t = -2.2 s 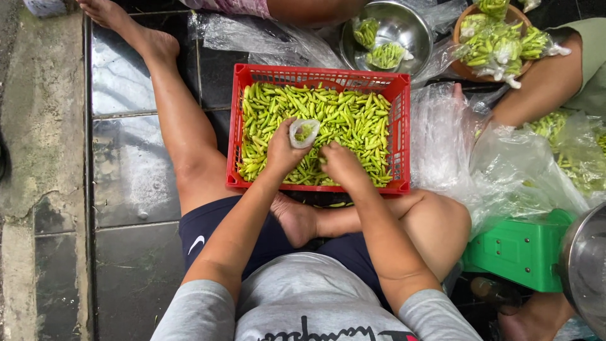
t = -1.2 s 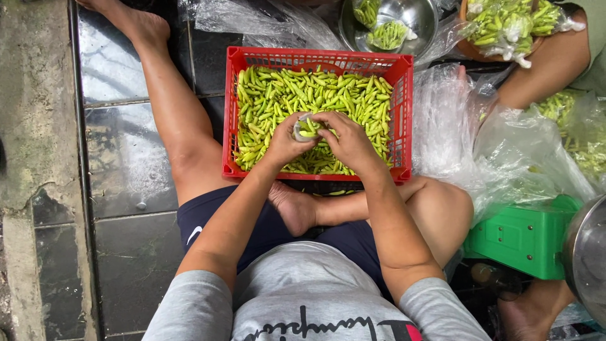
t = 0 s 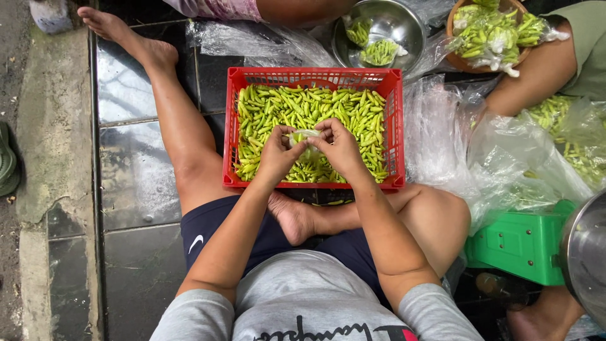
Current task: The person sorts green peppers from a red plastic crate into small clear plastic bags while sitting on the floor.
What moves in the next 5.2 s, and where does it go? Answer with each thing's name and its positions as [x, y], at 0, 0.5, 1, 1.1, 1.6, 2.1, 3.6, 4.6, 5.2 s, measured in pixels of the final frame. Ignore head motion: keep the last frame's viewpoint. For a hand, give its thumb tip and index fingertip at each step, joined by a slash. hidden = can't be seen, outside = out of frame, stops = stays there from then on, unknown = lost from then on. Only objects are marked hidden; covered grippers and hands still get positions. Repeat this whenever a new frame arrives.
left hand: [306, 143]/[295, 133] [293, 142]/[289, 131] [291, 144]/[290, 133] [288, 148]/[286, 135] [289, 136]/[282, 126] [298, 136]/[288, 129] [294, 129]/[296, 129] [289, 130]/[291, 131] [290, 118]/[289, 118]
right hand: [309, 140]/[318, 128] [313, 140]/[315, 128] [303, 140]/[303, 132] [306, 135]/[307, 128] [319, 165]/[326, 139] [330, 161]/[334, 150] [311, 150]/[306, 137] [308, 151]/[312, 138] [314, 136]/[319, 126]

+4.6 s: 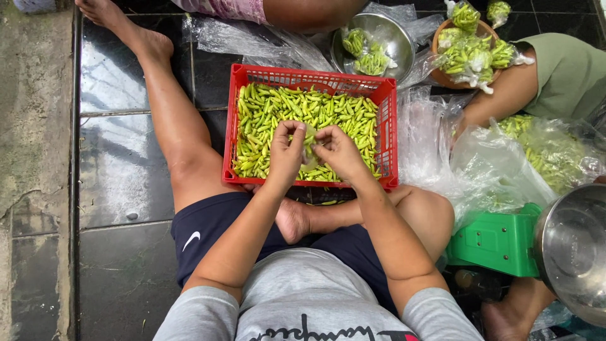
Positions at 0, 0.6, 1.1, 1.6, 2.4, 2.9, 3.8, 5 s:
small clear plastic bag: [310, 147] [314, 141] [307, 142] [314, 135] [310, 153] [311, 155] [313, 158] [308, 158]
left hand: [300, 126]/[301, 128] [306, 114]/[304, 113] [300, 115]/[302, 114] [301, 103]/[302, 102] [306, 153]/[303, 150] [305, 151]/[304, 150] [311, 164]/[311, 147] [305, 148]/[301, 147]
right hand: [313, 149]/[317, 137] [324, 133]/[330, 123] [314, 132]/[319, 129] [349, 125]/[350, 119] [320, 148]/[317, 145] [308, 164]/[314, 144] [319, 157]/[325, 136] [320, 151]/[316, 141]

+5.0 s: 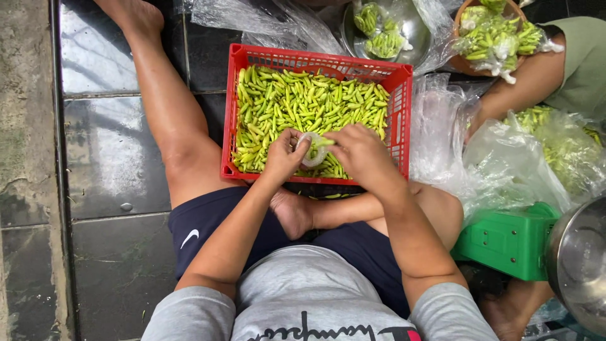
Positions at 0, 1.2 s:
small clear plastic bag: [312, 151] [302, 142]
left hand: [310, 140]/[305, 138] [296, 131]/[291, 128]
right hand: [328, 148]/[324, 137] [321, 158]/[318, 139]

